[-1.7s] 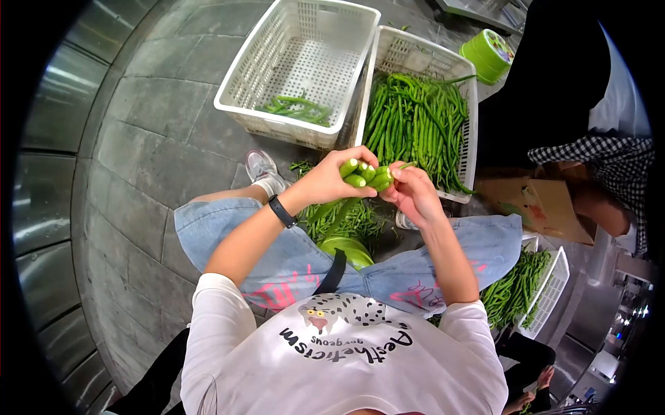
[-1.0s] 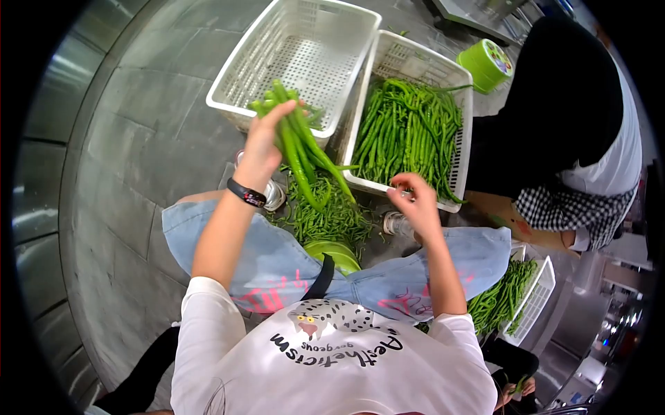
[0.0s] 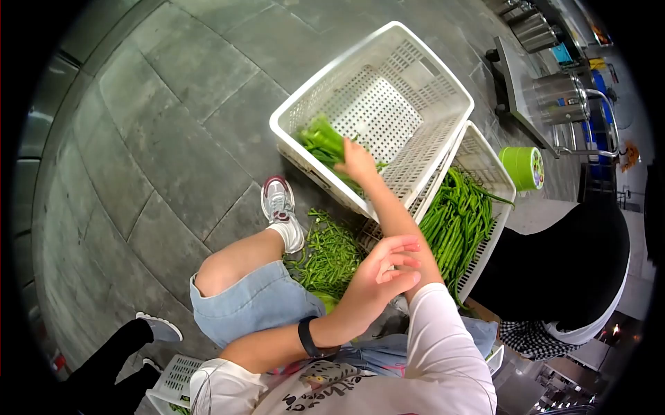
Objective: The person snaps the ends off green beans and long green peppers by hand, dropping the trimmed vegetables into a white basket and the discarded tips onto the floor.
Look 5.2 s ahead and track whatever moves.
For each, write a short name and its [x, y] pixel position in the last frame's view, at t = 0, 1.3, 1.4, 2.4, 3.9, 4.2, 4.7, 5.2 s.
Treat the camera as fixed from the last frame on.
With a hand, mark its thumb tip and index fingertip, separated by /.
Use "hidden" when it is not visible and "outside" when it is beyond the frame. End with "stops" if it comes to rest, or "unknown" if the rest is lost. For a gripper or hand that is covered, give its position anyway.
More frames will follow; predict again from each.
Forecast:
bunch of long green peppers: [327, 143] [359, 178] stops
bunch of long green peppers: hidden [460, 251] [473, 261] [409, 316] [403, 318] [410, 323] [412, 320] [409, 317]
left hand: [416, 278]/[416, 239] [439, 275]/[443, 262] [439, 274]/[441, 262] [431, 320]/[434, 305] [426, 324]/[425, 314] [433, 328]/[432, 319] [425, 337]/[440, 312] [420, 322]/[434, 304]
right hand: [341, 162]/[347, 139] [454, 257]/[450, 252] [469, 261]/[475, 256] [447, 311]/[442, 310] [439, 310]/[432, 310] [460, 307]/[451, 308] [451, 305]/[446, 306] [449, 309]/[442, 308]

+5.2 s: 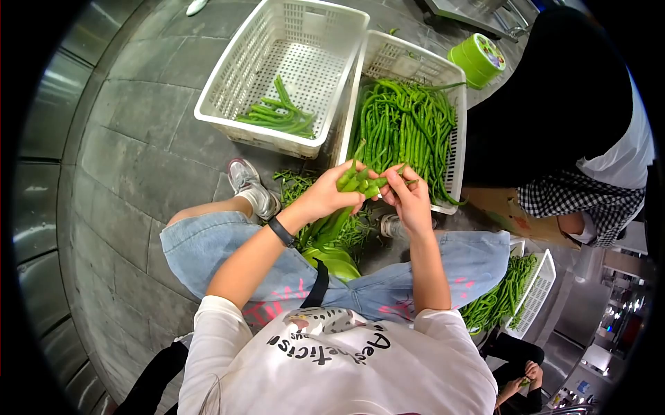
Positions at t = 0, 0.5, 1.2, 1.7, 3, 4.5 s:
bunch of long green peppers: [349, 199] [343, 204] [351, 203] [346, 205] [344, 183] [349, 186]
left hand: [362, 200]/[369, 173] [360, 210]/[373, 188] [370, 213]/[380, 176] [361, 213]/[373, 193] [351, 196]/[354, 170] [354, 197]/[355, 167]
right hand: [392, 172]/[385, 176] [409, 164]/[401, 165] [395, 174]/[394, 173] [388, 181]/[383, 188] [365, 176]/[360, 171] [365, 194]/[368, 184]

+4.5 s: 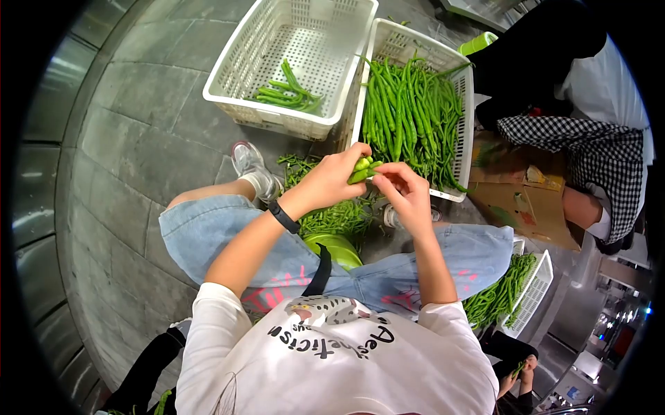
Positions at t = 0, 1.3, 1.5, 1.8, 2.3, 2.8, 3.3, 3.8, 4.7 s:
bunch of long green peppers: [359, 172] [366, 184] [344, 163] [296, 130] [284, 83] [291, 99] stops
left hand: [364, 184]/[367, 152] [361, 196]/[381, 178] [358, 168]/[364, 132] [287, 87]/[286, 88] [257, 65]/[246, 78] [275, 87]/[275, 76] [286, 89]/[289, 70] [287, 96]/[287, 85] [401, 152]/[409, 152]
right hand: [376, 181]/[379, 171] [415, 172]/[405, 176] [391, 192]/[392, 181] [370, 212]/[368, 203] [374, 196]/[372, 194] [374, 180]/[369, 187] [372, 179]/[368, 182] [371, 182]/[367, 184] [425, 174]/[417, 171]

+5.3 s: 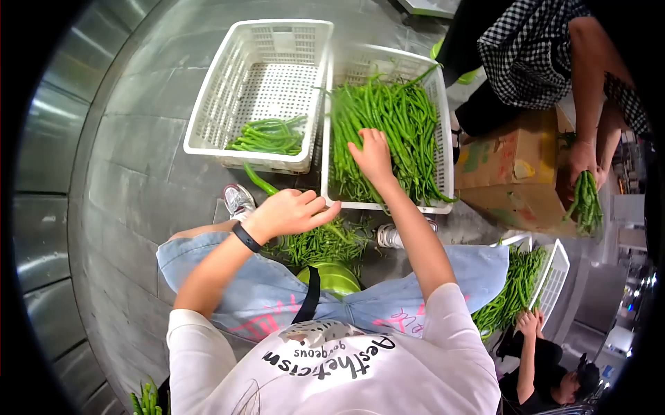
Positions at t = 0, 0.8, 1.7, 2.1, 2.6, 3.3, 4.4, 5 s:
bunch of long green peppers: [266, 187] [309, 195] [271, 190] [275, 189] [247, 193] [257, 189] [298, 216] [308, 220]
left hand: [313, 213]/[338, 204] [305, 224]/[326, 221] [263, 169]/[276, 170] [269, 173]/[272, 178] [199, 156]/[222, 161] [257, 165]/[262, 166] [321, 221]/[324, 215] [324, 223]/[332, 210]
right hand: [351, 145]/[362, 135] [308, 168]/[294, 180] [292, 216]/[290, 208] [280, 223]/[286, 215] [279, 240]/[283, 237] [314, 212]/[309, 221] [348, 188]/[343, 191] [342, 200]/[339, 202]

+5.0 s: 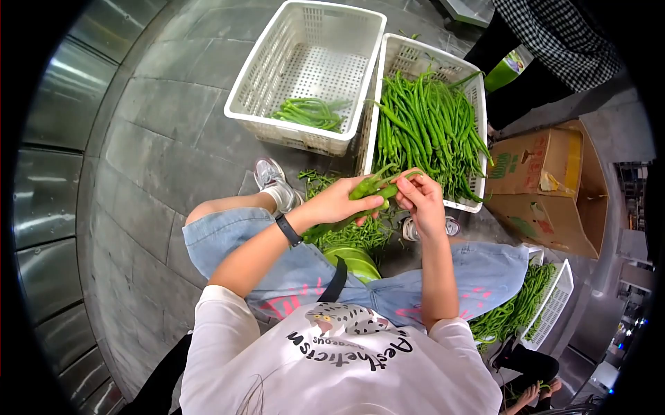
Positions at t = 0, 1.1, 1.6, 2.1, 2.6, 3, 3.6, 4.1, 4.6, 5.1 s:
bunch of long green peppers: [364, 195] [370, 206] [368, 212] [368, 215] [365, 218] [347, 199] [319, 180] [320, 180] [292, 88] [312, 110]
left hand: [381, 200]/[387, 190] [383, 204]/[391, 198] [384, 210]/[390, 210] [388, 218]/[385, 201] [385, 227]/[382, 218] [372, 227]/[371, 196] [354, 194]/[358, 191] [355, 193]/[360, 187] [286, 49]/[281, 51] [288, 96]/[287, 98]
right hand: [402, 179]/[398, 182] [394, 185]/[386, 189] [419, 178]/[411, 177] [393, 194]/[392, 194] [405, 188]/[397, 198] [377, 215]/[375, 202] [379, 216]/[385, 203] [377, 217]/[380, 210] [381, 222]/[379, 220] [391, 214]/[387, 215]

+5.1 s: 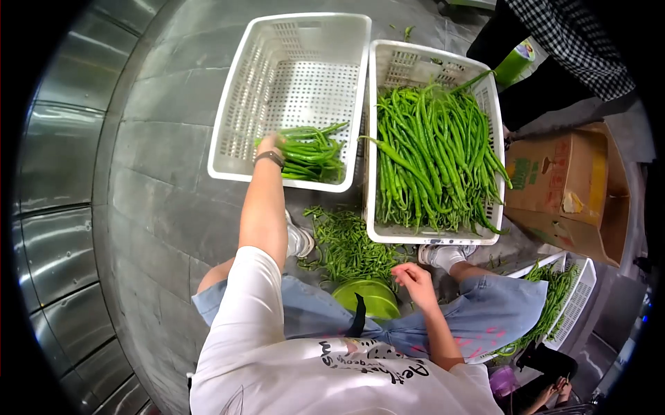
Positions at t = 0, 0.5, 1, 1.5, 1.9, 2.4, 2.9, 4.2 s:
bunch of long green peppers: hidden [418, 163] [439, 149] [366, 262] [358, 282] [375, 298] [333, 271] [388, 283]
left hand: [275, 134]/[276, 135] [274, 144]/[261, 158] [336, 150]/[336, 139] [353, 256]/[370, 244] [359, 279]/[369, 259] [374, 307]/[380, 299] [307, 235]/[325, 237] [356, 280]/[361, 267]
right hand: [398, 271]/[394, 271] [415, 177]/[427, 156] [433, 162]/[445, 154] [362, 275]/[360, 271] [404, 280]/[398, 266] [393, 288]/[388, 290] [367, 288]/[369, 288] [377, 297]/[380, 293]

